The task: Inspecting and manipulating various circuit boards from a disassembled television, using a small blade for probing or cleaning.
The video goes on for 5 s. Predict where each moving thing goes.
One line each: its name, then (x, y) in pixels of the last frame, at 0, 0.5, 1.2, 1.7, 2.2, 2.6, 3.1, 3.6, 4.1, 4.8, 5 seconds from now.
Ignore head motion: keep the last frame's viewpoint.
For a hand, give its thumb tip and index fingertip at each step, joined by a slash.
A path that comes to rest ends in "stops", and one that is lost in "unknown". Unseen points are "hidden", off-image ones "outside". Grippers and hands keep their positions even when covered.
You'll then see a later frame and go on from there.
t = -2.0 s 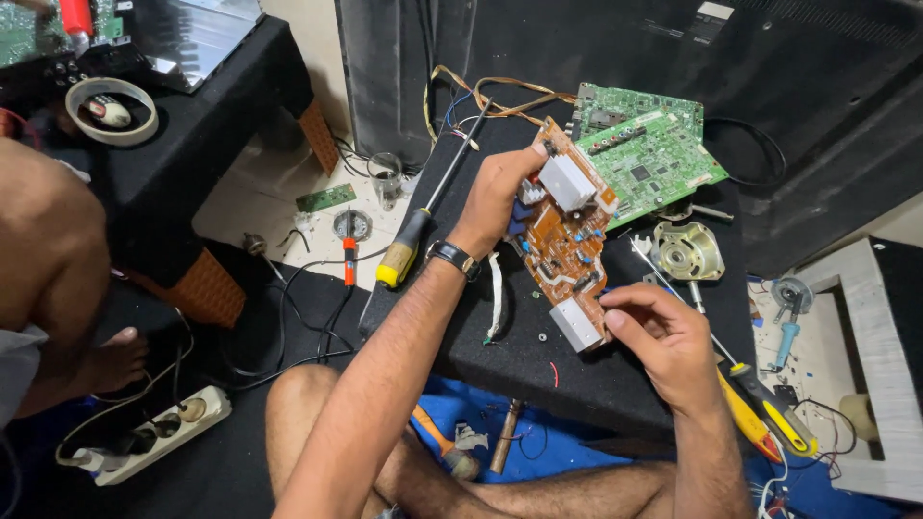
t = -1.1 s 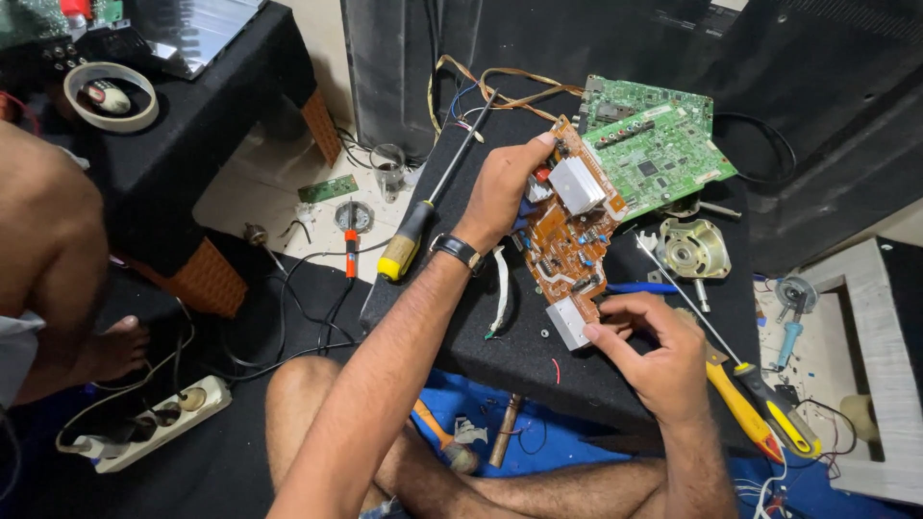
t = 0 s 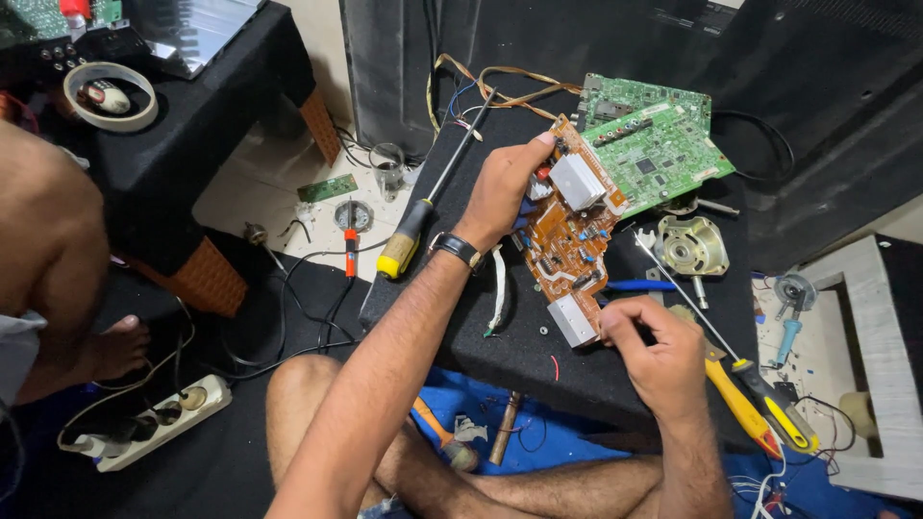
right hand: (603, 309)/(599, 325) (656, 350)/(665, 353) (516, 441)/(511, 437) (495, 406)/(496, 385) (505, 414)/(504, 402) (507, 410)/(501, 401) (507, 409)/(500, 403) (507, 407)/(500, 400) (510, 405)/(505, 397) stops

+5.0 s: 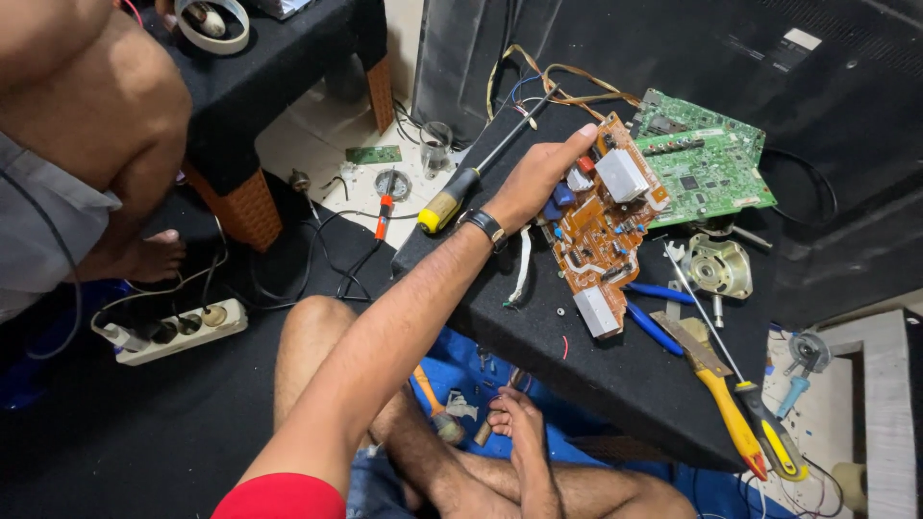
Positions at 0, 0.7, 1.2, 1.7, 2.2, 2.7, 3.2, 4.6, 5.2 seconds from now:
orange circuit board with green underside: (603, 225) (607, 212) (633, 171) (617, 202) (613, 182) (613, 186) (621, 189) (607, 192) (610, 197)
blue-handled cutters: (650, 307) (650, 307) (650, 307) (650, 307) (650, 307) (631, 302) (598, 316) (597, 323) (597, 323)
flat metal blade: (689, 345) (689, 345) (689, 345) (689, 345) (689, 345) (689, 345) (689, 345) (689, 345) (668, 378)
left hand: (585, 134)/(583, 184) (578, 120)/(575, 176) (558, 117)/(585, 134) (586, 168)/(585, 176) (576, 153)/(575, 165) (581, 152)/(583, 165) (586, 156)/(581, 170) (570, 159)/(570, 172) (574, 161)/(574, 173)
right hand: (505, 398)/(500, 390) (507, 396)/(502, 389) (506, 400)/(500, 393) (581, 465)/(570, 440) (664, 356)/(669, 337) (633, 332)/(638, 319) (583, 359)/(595, 334) (466, 444)/(468, 421) (688, 395)/(683, 364)

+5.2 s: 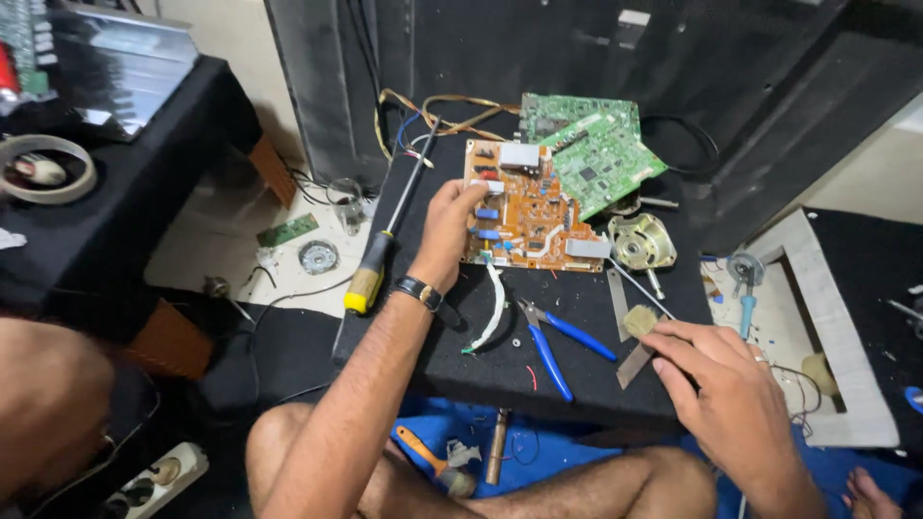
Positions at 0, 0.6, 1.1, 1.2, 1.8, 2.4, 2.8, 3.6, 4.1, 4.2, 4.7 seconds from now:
flat metal blade: (636, 362) (629, 355) (642, 294) (627, 295) (550, 229) (556, 212) (576, 219) (640, 194) (622, 206) (623, 206) (613, 211)
left hand: (480, 188)/(484, 197) (482, 185)/(487, 198) (491, 181)/(490, 180) (490, 181)/(490, 180) (504, 180)/(495, 183) (515, 180)/(496, 189) (502, 182)/(497, 181) (503, 178)/(497, 169) (499, 172)/(506, 173) (500, 172)/(507, 172) (507, 177)/(511, 170)
right hand: (658, 371)/(644, 344) (648, 360)/(646, 335) (660, 315)/(652, 303) (646, 305)/(638, 291) (548, 253)/(548, 242) (568, 228)/(557, 209) (579, 229)/(574, 232) (633, 209)/(619, 214) (611, 216)/(609, 218) (612, 218)/(613, 215) (601, 229)/(599, 224)

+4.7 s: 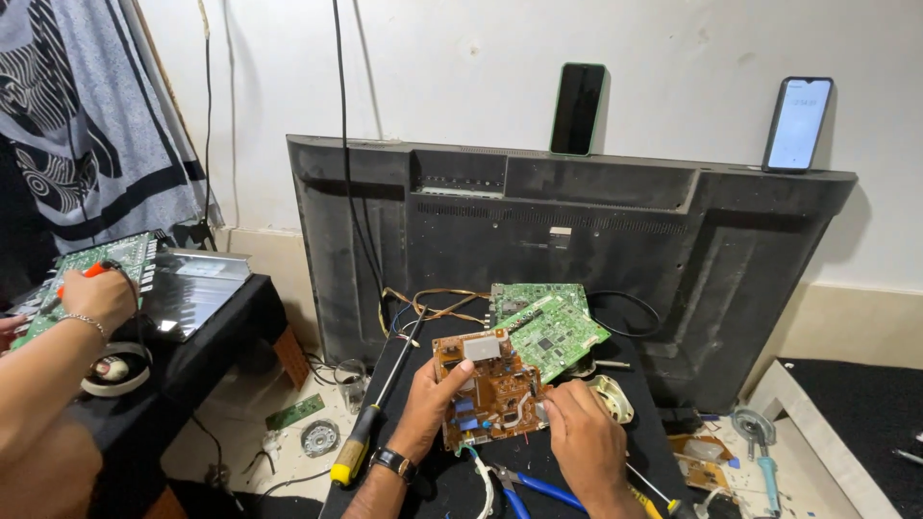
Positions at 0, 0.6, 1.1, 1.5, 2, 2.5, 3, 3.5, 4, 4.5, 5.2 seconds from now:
orange circuit board with green underside: (487, 389) (522, 413) (525, 469) (513, 488) (521, 502) (533, 509) (523, 505) (526, 434) (521, 436) stops
flat metal blade: (545, 392) (586, 377) (588, 413) (549, 421) (523, 423) (485, 409) (474, 439) (497, 403) (490, 413) (490, 418) (482, 435)
light green circuit board with AV jacks: (554, 334) (554, 334) (554, 334) (531, 347) stops
left hand: (465, 369)/(472, 361) (497, 439)/(500, 404) outside/(511, 420) (511, 411)/(505, 417) (529, 433)/(511, 439) (527, 433)/(514, 439) (508, 425)/(498, 433) (502, 372)/(483, 395) (498, 362)/(493, 366) (506, 377)/(502, 373) (506, 380)/(502, 381)
right hand: (549, 406)/(548, 402) (589, 390)/(590, 387) (590, 405)/(586, 400) (553, 426)/(553, 433) (527, 427)/(525, 433) (494, 413)/(493, 419) (482, 442)/(479, 444) (503, 408)/(501, 405) (492, 415)/(493, 413) (495, 417)/(497, 419) (487, 427)/(493, 433)

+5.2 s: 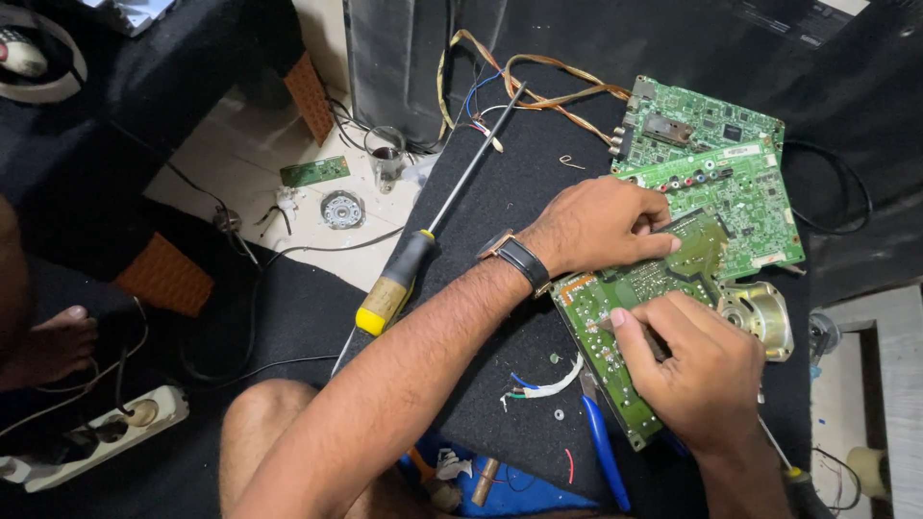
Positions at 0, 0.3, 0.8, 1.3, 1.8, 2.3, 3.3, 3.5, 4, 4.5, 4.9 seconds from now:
orange circuit board with green underside: (637, 320) (635, 318) (634, 320) (633, 320) (633, 321) (632, 322) (652, 346) stops
flat metal blade: (613, 323) (609, 320) (610, 316) (612, 320) (613, 318) (612, 320) (659, 331) (671, 332) (672, 329) (672, 315) (680, 324)
left hand: (664, 244)/(648, 237) (665, 245)/(648, 237) (664, 245)/(650, 238) (665, 246)/(652, 239) (666, 246)/(652, 240) (666, 249)/(650, 242) (293, 221)/(295, 230) (315, 257)/(326, 240) (319, 256)/(313, 237) (218, 23)/(211, 15) outside
right hand: (626, 315)/(634, 329) (624, 315)/(635, 330) (623, 315)/(636, 334) (621, 316)/(636, 334) (624, 312)/(639, 332) (618, 316)/(633, 337) (634, 298)/(643, 316) (643, 300)/(654, 324) (652, 291)/(656, 315) (649, 293)/(659, 318) (658, 307)/(669, 327)

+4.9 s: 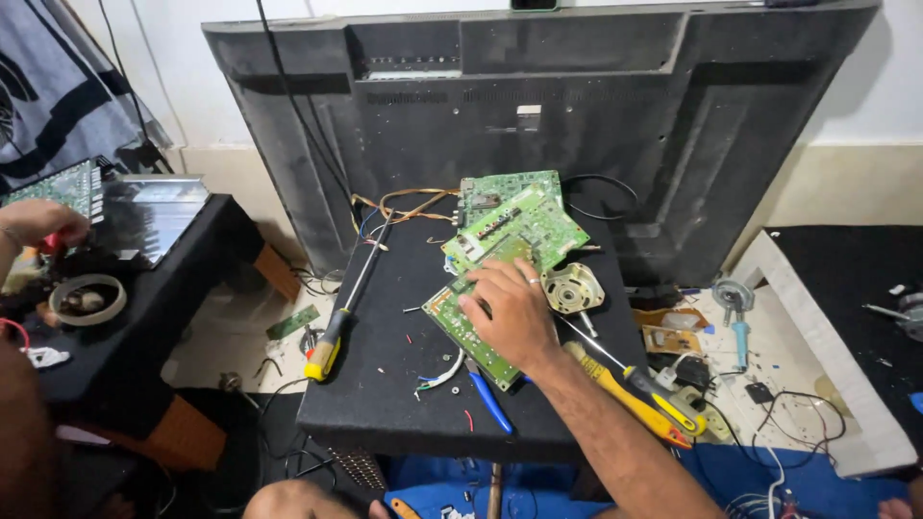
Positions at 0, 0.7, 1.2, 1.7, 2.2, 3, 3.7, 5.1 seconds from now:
flat metal blade: (483, 307) (495, 315) (483, 318) (490, 320) (508, 309) (458, 243) (478, 266) (461, 303)
left hand: (85, 236)/(77, 244) outside outside outside (429, 375)/(432, 372) (428, 406)/(425, 345) (423, 392)/(428, 347) (419, 396)/(429, 352)
right hand: (466, 303)/(478, 312) (473, 307)/(478, 311) (461, 310)/(471, 320) (467, 312)/(474, 321) (499, 282)/(504, 285) (456, 251)/(461, 246) (470, 275)/(474, 272) (454, 307)/(449, 309)

